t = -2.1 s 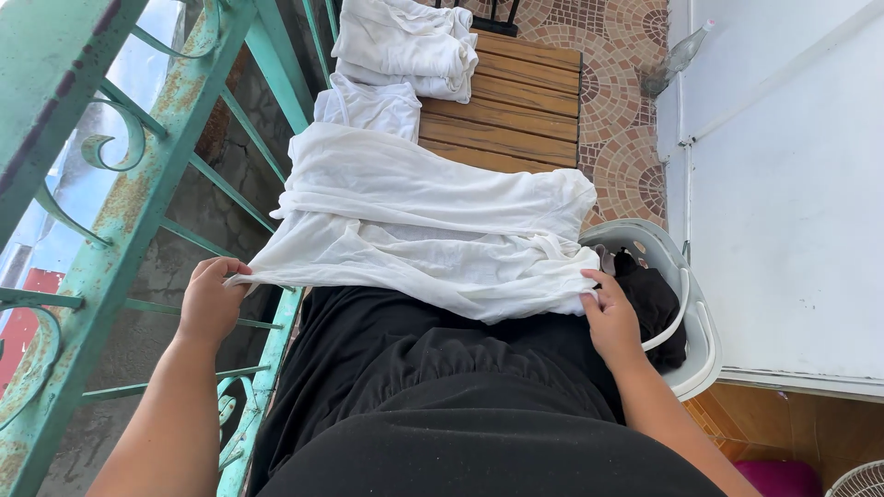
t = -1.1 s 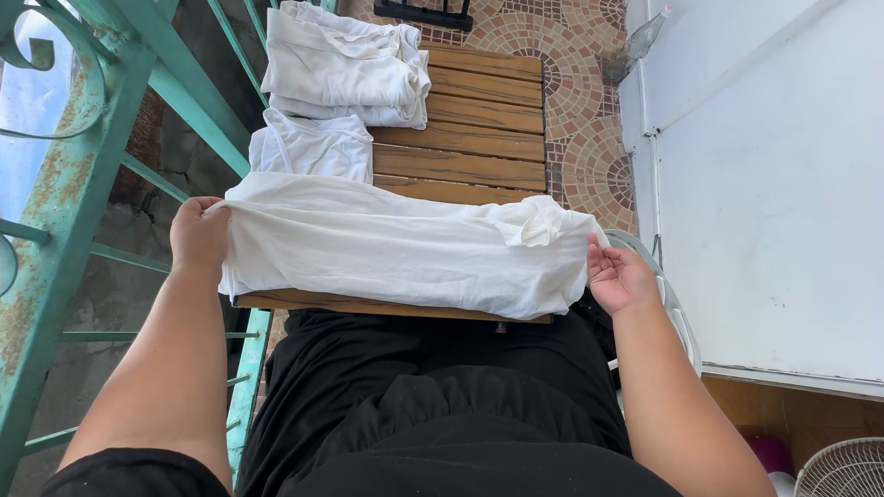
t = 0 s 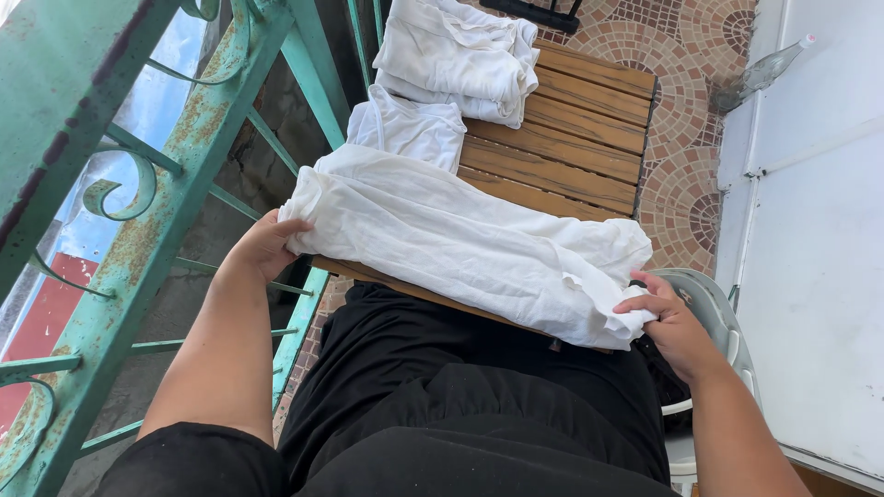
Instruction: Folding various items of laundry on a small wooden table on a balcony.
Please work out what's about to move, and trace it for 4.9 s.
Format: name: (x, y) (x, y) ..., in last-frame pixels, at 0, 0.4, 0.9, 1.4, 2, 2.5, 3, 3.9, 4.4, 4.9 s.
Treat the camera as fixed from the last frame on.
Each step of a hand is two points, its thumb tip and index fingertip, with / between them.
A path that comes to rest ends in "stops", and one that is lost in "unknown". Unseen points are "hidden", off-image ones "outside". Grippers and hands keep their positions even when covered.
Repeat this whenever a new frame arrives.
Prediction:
white T-shirt: (464, 248) (470, 251) (516, 247) (525, 251) (557, 249) (549, 250) (541, 254) (550, 256) (548, 257) (543, 253)
left hand: (310, 220)/(309, 208) (321, 214)/(319, 205) (454, 265)/(449, 242) (413, 222)/(399, 211) (518, 243)/(512, 214) (501, 228)/(467, 228) (477, 233)/(468, 237) (517, 246)/(519, 211) (546, 320)/(559, 264) (523, 262)/(491, 251)
right hand: (638, 318)/(625, 299) (608, 306)/(592, 305) (476, 289)/(467, 278) (463, 261)/(454, 233) (568, 230)/(551, 223) (543, 247)/(548, 218) (522, 247)/(534, 227) (553, 256)/(540, 244) (575, 272)/(594, 254) (531, 279)/(556, 245)

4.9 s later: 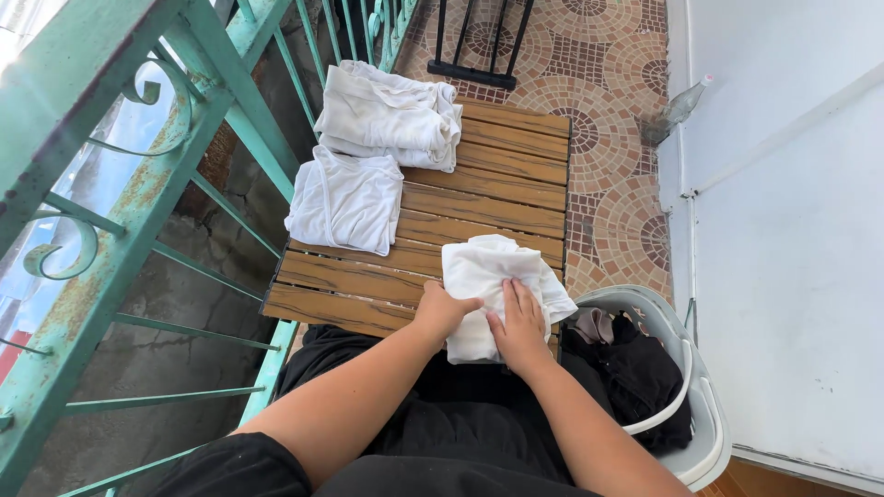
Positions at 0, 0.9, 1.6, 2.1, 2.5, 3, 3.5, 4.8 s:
white T-shirt: (495, 287) (358, 173) (341, 181) (323, 185) stops
black elastic-waist shorts: (641, 373) (641, 373) (641, 373) (641, 373) (642, 360) (829, 362) (800, 475) (627, 385)
left hand: (481, 298)/(452, 291) (349, 225)/(383, 207) (370, 217)/(362, 178) (479, 343)/(486, 277) (475, 351)/(486, 288) (599, 345)/(601, 295) (635, 294)/(635, 250) outside
right hand: (493, 314)/(512, 279) (435, 148)/(384, 155) (466, 282)/(467, 267) (599, 402)/(590, 387) (616, 388)/(627, 376) (856, 320)/outside outside outside

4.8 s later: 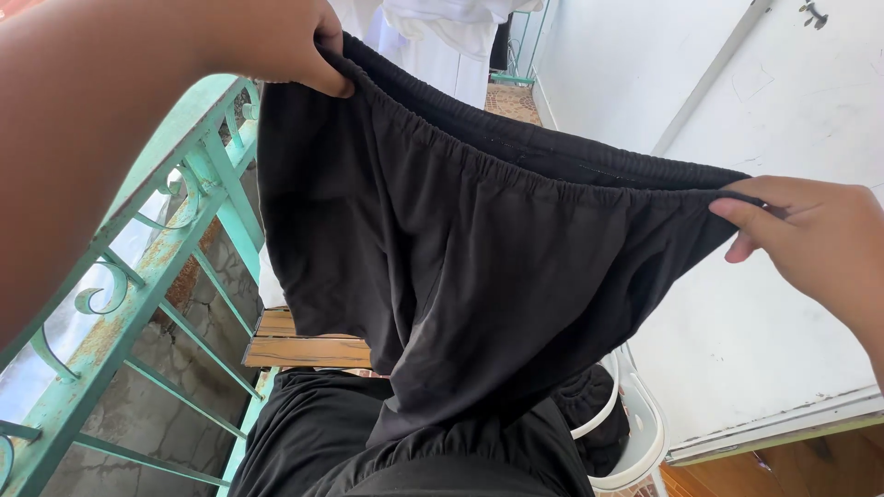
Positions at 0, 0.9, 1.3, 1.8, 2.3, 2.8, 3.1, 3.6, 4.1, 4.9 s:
black elastic-waist shorts: (477, 248) (500, 227) (511, 218) (468, 191) (436, 228) (503, 161) (469, 230) (433, 309) (428, 324) (428, 328)

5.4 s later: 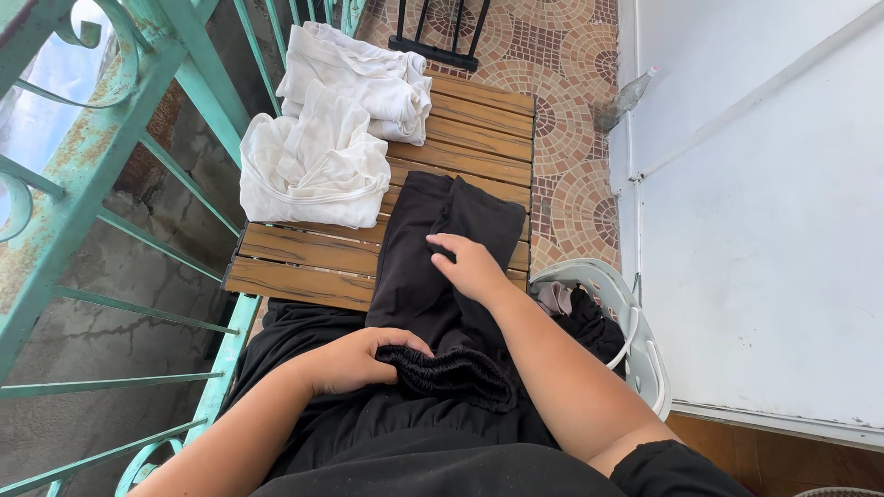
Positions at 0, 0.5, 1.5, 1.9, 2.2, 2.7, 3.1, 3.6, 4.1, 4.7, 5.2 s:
black elastic-waist shorts: (445, 287) (442, 295) (449, 265) (452, 267) (449, 284) (501, 137) (476, 116) (470, 121) stops
black drawstring shorts: (590, 341) (590, 341) (590, 341) (590, 341) (590, 341) (590, 341) (590, 341) (581, 366) (691, 322) (797, 379) (675, 243)
left hand: (391, 381)/(430, 363) (385, 387)/(428, 373) (433, 260)/(440, 239) (425, 233)/(404, 212) (420, 259)/(396, 251) (458, 105)/(443, 96) (502, 157)/(507, 117) (505, 168)/(512, 132) (533, 161)/(534, 135) (595, 250)/(605, 234) outside
right hand: (443, 252)/(444, 227) (477, 238)/(486, 203) (496, 354)/(497, 279) (498, 263)/(516, 267) (487, 288)/(494, 292) (561, 137)/(544, 140) (564, 203)/(567, 203) (570, 395)/(575, 381) (779, 369)/(784, 358) outside outside

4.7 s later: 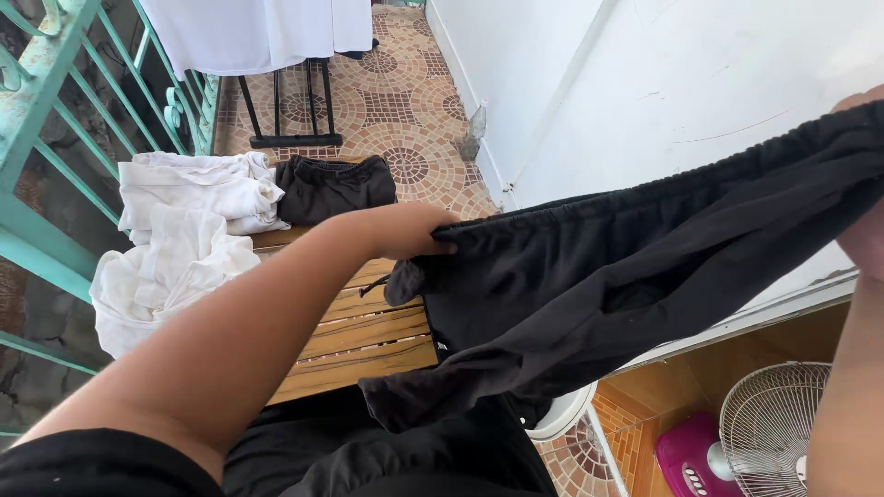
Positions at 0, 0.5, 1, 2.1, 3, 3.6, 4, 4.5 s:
black drawstring shorts: (608, 276) (454, 234) (407, 252) (285, 203) (343, 320) (355, 335) (339, 332) (330, 334)
left hand: (449, 248)/(454, 233) (191, 60)/(195, 16) outside (192, 63)/outside (294, 427)/(328, 400) (327, 442)/(336, 414) (329, 450)/(342, 418) (321, 454)/(337, 421)
right hand: (861, 142)/(836, 140) (723, 193)/(696, 177) outside (435, 78)/(443, 58) (462, 392)/(431, 382) (435, 309)/(430, 320) (390, 285)/(402, 261) (359, 260)/(361, 238)

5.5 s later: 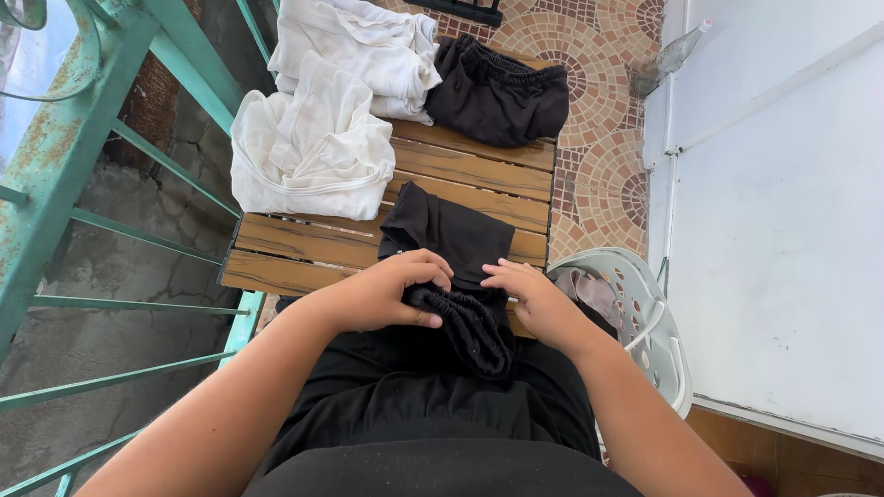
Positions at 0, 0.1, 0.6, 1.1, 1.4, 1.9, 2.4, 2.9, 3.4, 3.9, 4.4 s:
black drawstring shorts: (449, 269) (453, 264) (454, 259) (497, 191) (523, 65) (495, 83) stops
black garment with red and yellow striped trim: (586, 337) (586, 337) (586, 337) (586, 337) (586, 337) (586, 337) (558, 337) (563, 334) (763, 370) (457, 346) (455, 314)
left hand: (434, 330)/(446, 297) (439, 292)/(446, 259) (429, 233)/(389, 193) (467, 170)/(436, 156) (483, 55)/(444, 23) (486, 90)/(462, 21) (475, 302)/(500, 228) (470, 291)/(497, 218) (624, 249)/(608, 247) (433, 316)/(458, 289) (407, 381)/(421, 359)
right hand: (511, 307)/(482, 286) (507, 327)/(485, 281) (511, 256)/(512, 256) (539, 191)/(538, 186) (569, 82)/(568, 85) (613, 211)/(613, 207) (535, 367)/(529, 355) (597, 348)/(597, 340) (772, 334)/(789, 337) (483, 372)/(465, 366) (540, 291)/(531, 282)

